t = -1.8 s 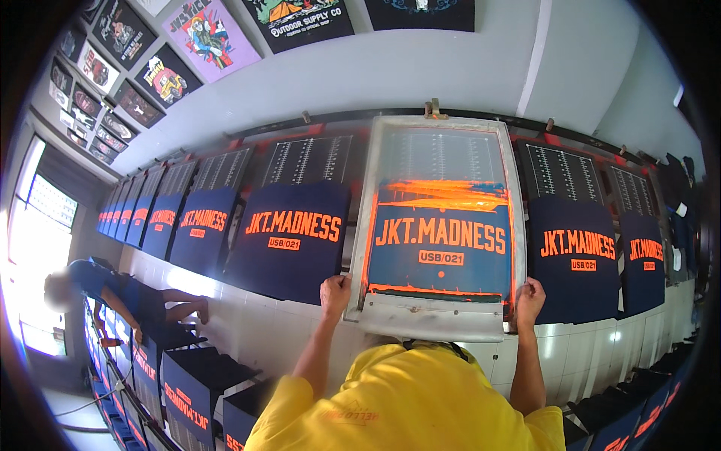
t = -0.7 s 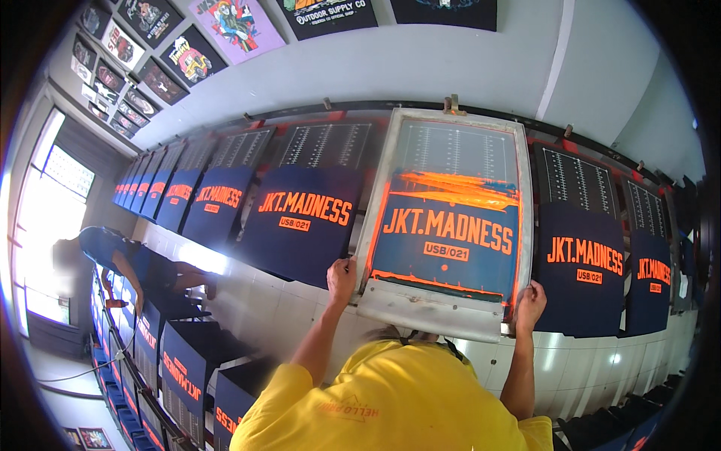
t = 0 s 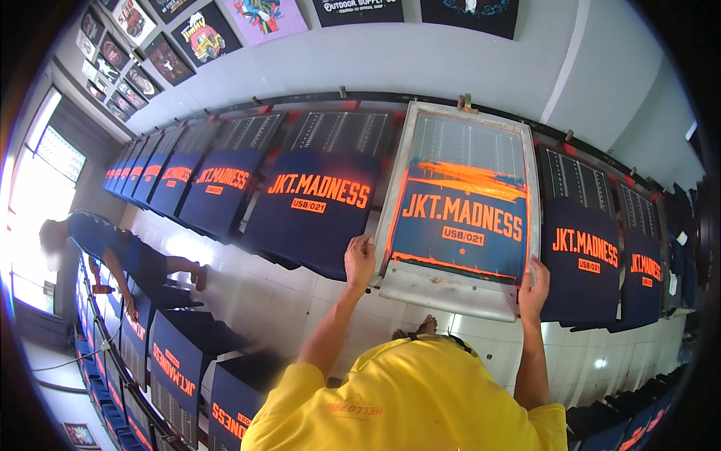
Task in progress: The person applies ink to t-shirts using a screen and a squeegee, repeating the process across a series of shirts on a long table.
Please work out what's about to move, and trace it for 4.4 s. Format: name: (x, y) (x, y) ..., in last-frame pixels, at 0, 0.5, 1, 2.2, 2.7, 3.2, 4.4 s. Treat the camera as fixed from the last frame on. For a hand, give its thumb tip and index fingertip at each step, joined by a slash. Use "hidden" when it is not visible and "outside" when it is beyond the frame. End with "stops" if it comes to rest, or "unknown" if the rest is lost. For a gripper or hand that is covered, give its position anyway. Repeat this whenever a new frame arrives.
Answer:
aluminum squeegee: (448, 291) (444, 284) (450, 279) (456, 214) (467, 250) (470, 194) (450, 289)
left hand: (370, 240)/(369, 238) (416, 317)/(420, 315) (437, 300)/(443, 310) (436, 305)/(432, 318) (430, 310)/(428, 317) (428, 309)/(428, 316) (425, 315)/(425, 318)
right hand: (525, 273)/(530, 262) (480, 307)/(472, 280) (470, 293)/(474, 278) (473, 224)/(475, 214) (487, 255)/(491, 248) (488, 202)/(490, 195) (476, 302)/(489, 282)

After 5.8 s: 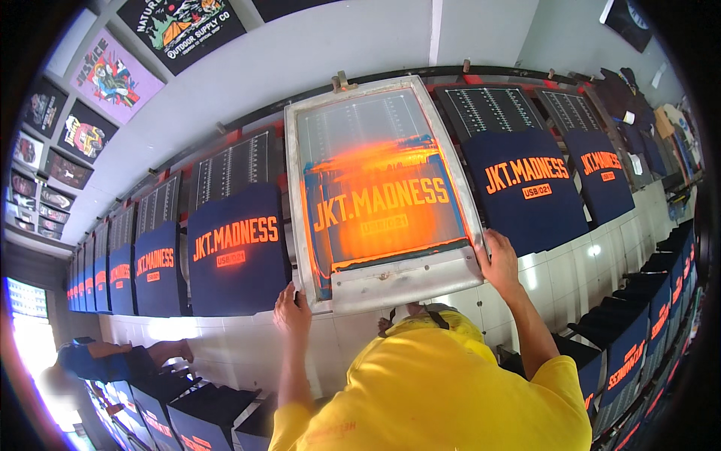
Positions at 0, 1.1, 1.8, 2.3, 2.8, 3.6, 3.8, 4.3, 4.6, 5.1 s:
aluminum squeegee: (403, 282) (404, 273) (405, 261) (385, 176) (379, 207) (389, 266) (376, 218) (367, 172) (369, 177) (405, 269)
left hand: (307, 293)/(297, 285) (337, 288)/(341, 279) (335, 277)/(342, 261) (325, 195)/(328, 184) (309, 230)/(313, 219) (321, 285)/(326, 270) (313, 241)/(318, 227) (305, 192)/(310, 183) (303, 196)/(308, 187) (334, 286)/(340, 274)
right hand: (476, 253)/(482, 236) (472, 266)/(471, 260) (474, 248)/(470, 241) (449, 163)/(446, 156) (452, 192)/(450, 184) (462, 256)/(457, 249) (450, 210)/(445, 203) (435, 161)/(434, 158) (440, 163)/(440, 159) (478, 261)/(474, 254)

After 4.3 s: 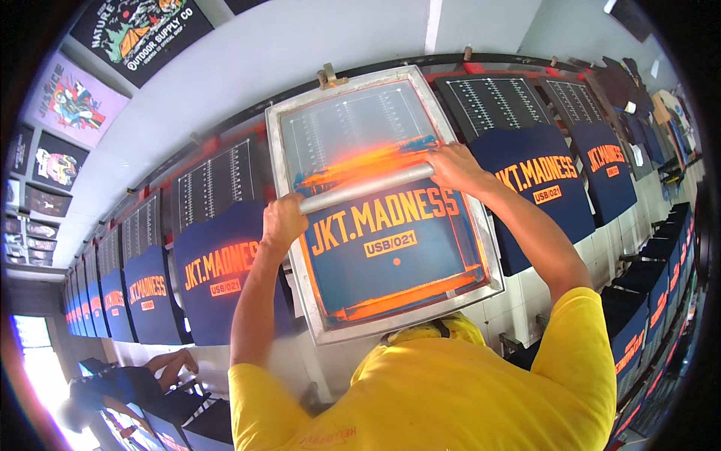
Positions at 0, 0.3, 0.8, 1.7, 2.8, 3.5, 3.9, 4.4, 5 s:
metal-framed printing screen: (376, 196) (376, 196) (376, 196) (376, 196) (376, 196) (376, 195) (377, 195) (363, 196) (243, 315)
aluminum squeegee: (365, 188) (371, 199) (416, 299) (382, 186) (412, 314) (411, 326) stops
left hand: (297, 212)/(301, 202) (296, 220)/(299, 209) (339, 314)/(345, 301) (311, 208)/(315, 199) (340, 326)/(345, 314) (307, 300)/(300, 294) (301, 297)/(305, 298) (277, 312)/(283, 310) (236, 422)/(246, 417)
right hand: (438, 169)/(438, 166) (446, 174)/(445, 169) (486, 277)/(483, 270) (453, 170)/(452, 167) (477, 288)/(477, 280) (494, 238)/(496, 229) (493, 231)/(491, 228) (486, 235)/(480, 242) (359, 303)/(359, 306)

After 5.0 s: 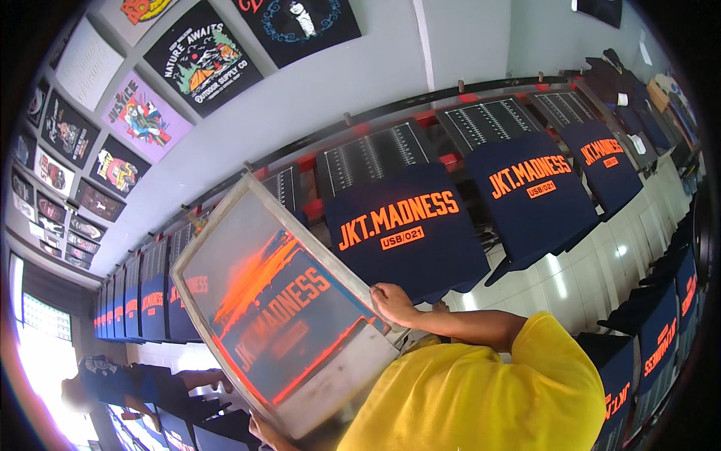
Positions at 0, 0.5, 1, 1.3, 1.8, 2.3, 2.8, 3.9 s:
metal-framed printing screen: (274, 302) (271, 329) (266, 337) (259, 361) (267, 339) (374, 229) (481, 213) (535, 188)
left hand: (250, 410)/(261, 409) (261, 432)/(274, 429) (257, 437)/(273, 440) outside (277, 438)/(290, 438) (317, 333)/(321, 333) (404, 287)/(399, 287) (477, 246)/(470, 244)
right hand: (373, 289)/(375, 296) (362, 308)/(366, 314) (358, 315)/(362, 321) (340, 332)/(345, 338) (364, 300)/(368, 305) (503, 243)/(504, 254) (587, 280)/(585, 292) (601, 256)/(599, 264)

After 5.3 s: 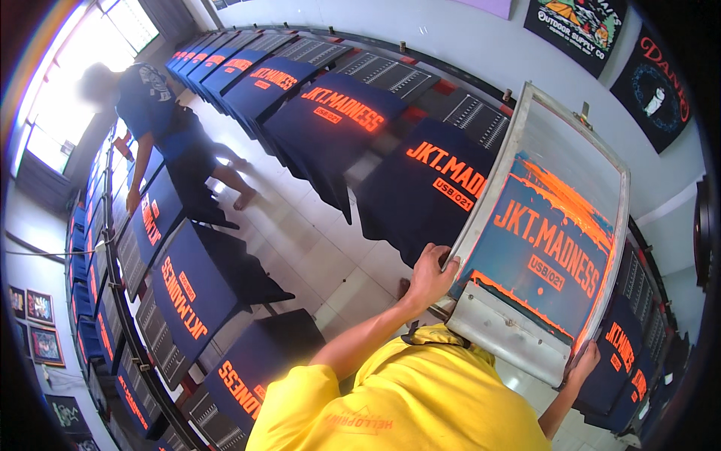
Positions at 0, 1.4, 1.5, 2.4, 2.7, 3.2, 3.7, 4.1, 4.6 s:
metal-framed printing screen: (552, 230) (519, 176) (521, 172) (412, 129) (406, 130) (403, 125) (402, 124) stops
left hand: (457, 260)/(449, 253) (432, 158)/(428, 158) (434, 154)/(430, 155) (329, 131)/(327, 137) (324, 133)/(323, 140) (320, 126)/(318, 135) (318, 128)/(316, 137) stops
right hand: (592, 343)/(585, 343) (565, 284)/(559, 290) (568, 279)/(561, 285) (473, 183)/(469, 187) (465, 178)/(463, 184) (460, 172)/(457, 180) (458, 169)/(454, 179) stops

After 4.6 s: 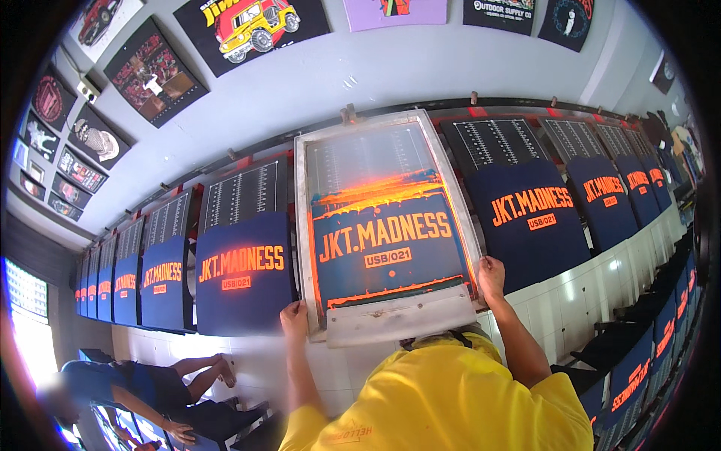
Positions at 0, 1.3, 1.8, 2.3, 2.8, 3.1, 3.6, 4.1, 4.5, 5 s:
aluminum squeegee: (401, 318) (387, 307) (389, 295) (396, 305) (396, 301) (398, 313) (383, 237) (374, 199) (377, 210) (388, 311)
left hand: (303, 301)/(303, 308) (385, 328)/(389, 338) (383, 331)/(387, 341) (354, 334)/(348, 321) (331, 321)/(337, 304) (332, 331)/(339, 315) (322, 256)/(328, 242) (312, 217)/(317, 209) (304, 231)/(310, 217) (323, 332)/(331, 314)
right hand: (483, 259)/(483, 265) (431, 307)/(432, 291) (431, 305)/(429, 289) (435, 312)/(430, 296) (462, 300)/(459, 288) (463, 307)/(458, 294) (445, 229)/(443, 225) (436, 187)/(433, 184) (448, 200)/(446, 194) (449, 305)/(450, 296)

